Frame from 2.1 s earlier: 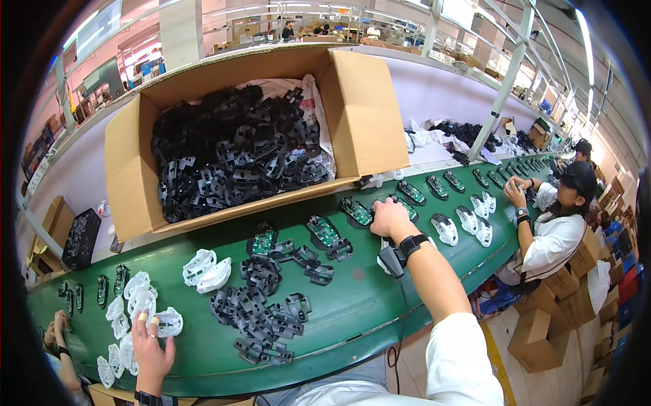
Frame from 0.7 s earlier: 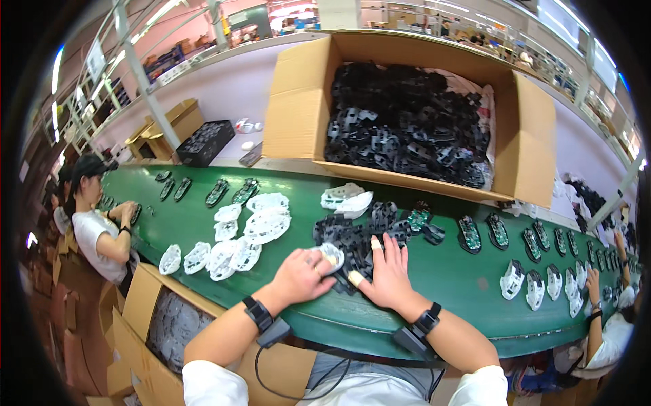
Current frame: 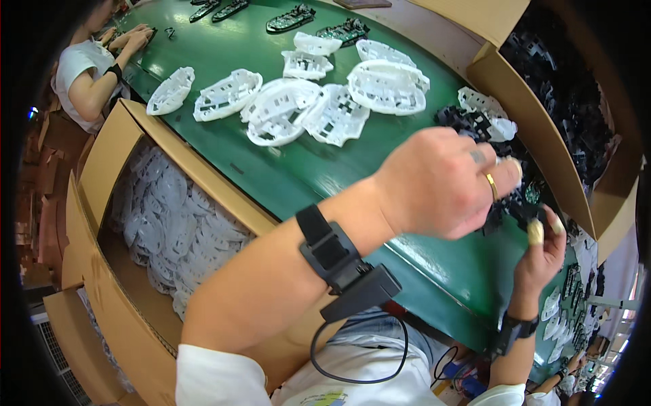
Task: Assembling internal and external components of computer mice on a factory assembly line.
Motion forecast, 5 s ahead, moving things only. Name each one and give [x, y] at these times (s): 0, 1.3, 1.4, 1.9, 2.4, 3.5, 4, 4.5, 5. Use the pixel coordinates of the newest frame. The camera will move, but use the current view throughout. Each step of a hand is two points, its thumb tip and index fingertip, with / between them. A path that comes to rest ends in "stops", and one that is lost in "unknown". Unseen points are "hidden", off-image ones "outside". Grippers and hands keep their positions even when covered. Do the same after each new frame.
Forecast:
white mouse shell: hidden hidden hidden [597, 309] [558, 283] [555, 281] [578, 296] [591, 321] [586, 332]
black mouse button cover: hidden hidden hidden [576, 300] [546, 294] [533, 280] [537, 290] [544, 292] hidden
white mouse shell: [501, 129] [501, 129] [501, 129] [501, 129] [501, 129] [501, 129] [501, 129] [501, 129] [502, 152]
left hand: [476, 189]/[508, 173] [374, 106]/[336, 89] [440, 145]/[404, 121] [524, 268]/[527, 254] [535, 283]/[537, 253] [494, 292]/[504, 258] [489, 277]/[505, 260] [498, 248]/[489, 245] [504, 165]/[503, 138]
right hand: [534, 227]/[544, 212] [505, 255]/[512, 241] [512, 255]/[522, 236] [536, 290]/[556, 270] [520, 304]/[548, 273] [480, 295]/[502, 251] [476, 288]/[498, 257] [501, 278]/[492, 271] [521, 245]/[536, 232]

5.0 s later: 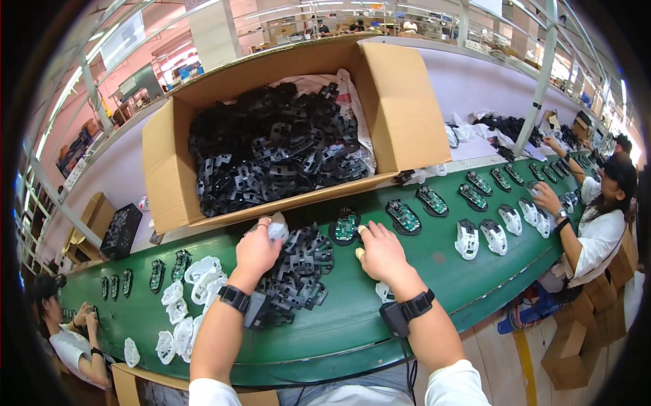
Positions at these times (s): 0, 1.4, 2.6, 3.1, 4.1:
white mouse shell: [277, 232] [276, 329] [248, 332] [247, 340] [234, 350]
black mouse button cover: hidden [372, 254] [268, 330] [262, 334] [251, 351]
left hand: [281, 241]/[267, 226] [288, 340]/[280, 319] [271, 343]/[254, 306] [277, 357]/[255, 317] [258, 358]/[249, 341]
right hand: [361, 253]/[364, 230] [363, 267]/[353, 243] [278, 352]/[264, 308] [274, 355]/[259, 314] [271, 358]/[267, 345]

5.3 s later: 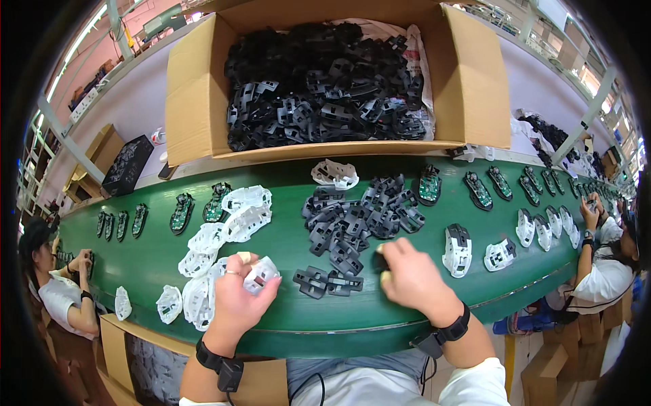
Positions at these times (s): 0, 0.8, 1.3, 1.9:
white mouse shell: [261, 274] [290, 281] [300, 300] [297, 326]
black mouse button cover: [380, 262] [334, 283] [314, 287] [319, 318]
left hand: [272, 279]/[253, 264] [307, 297]/[288, 269] [332, 322]/[302, 276] [324, 344]/[299, 281]
right hand: [387, 274]/[385, 255] [330, 310]/[335, 268] [320, 313]/[312, 270] [311, 342]/[315, 304]

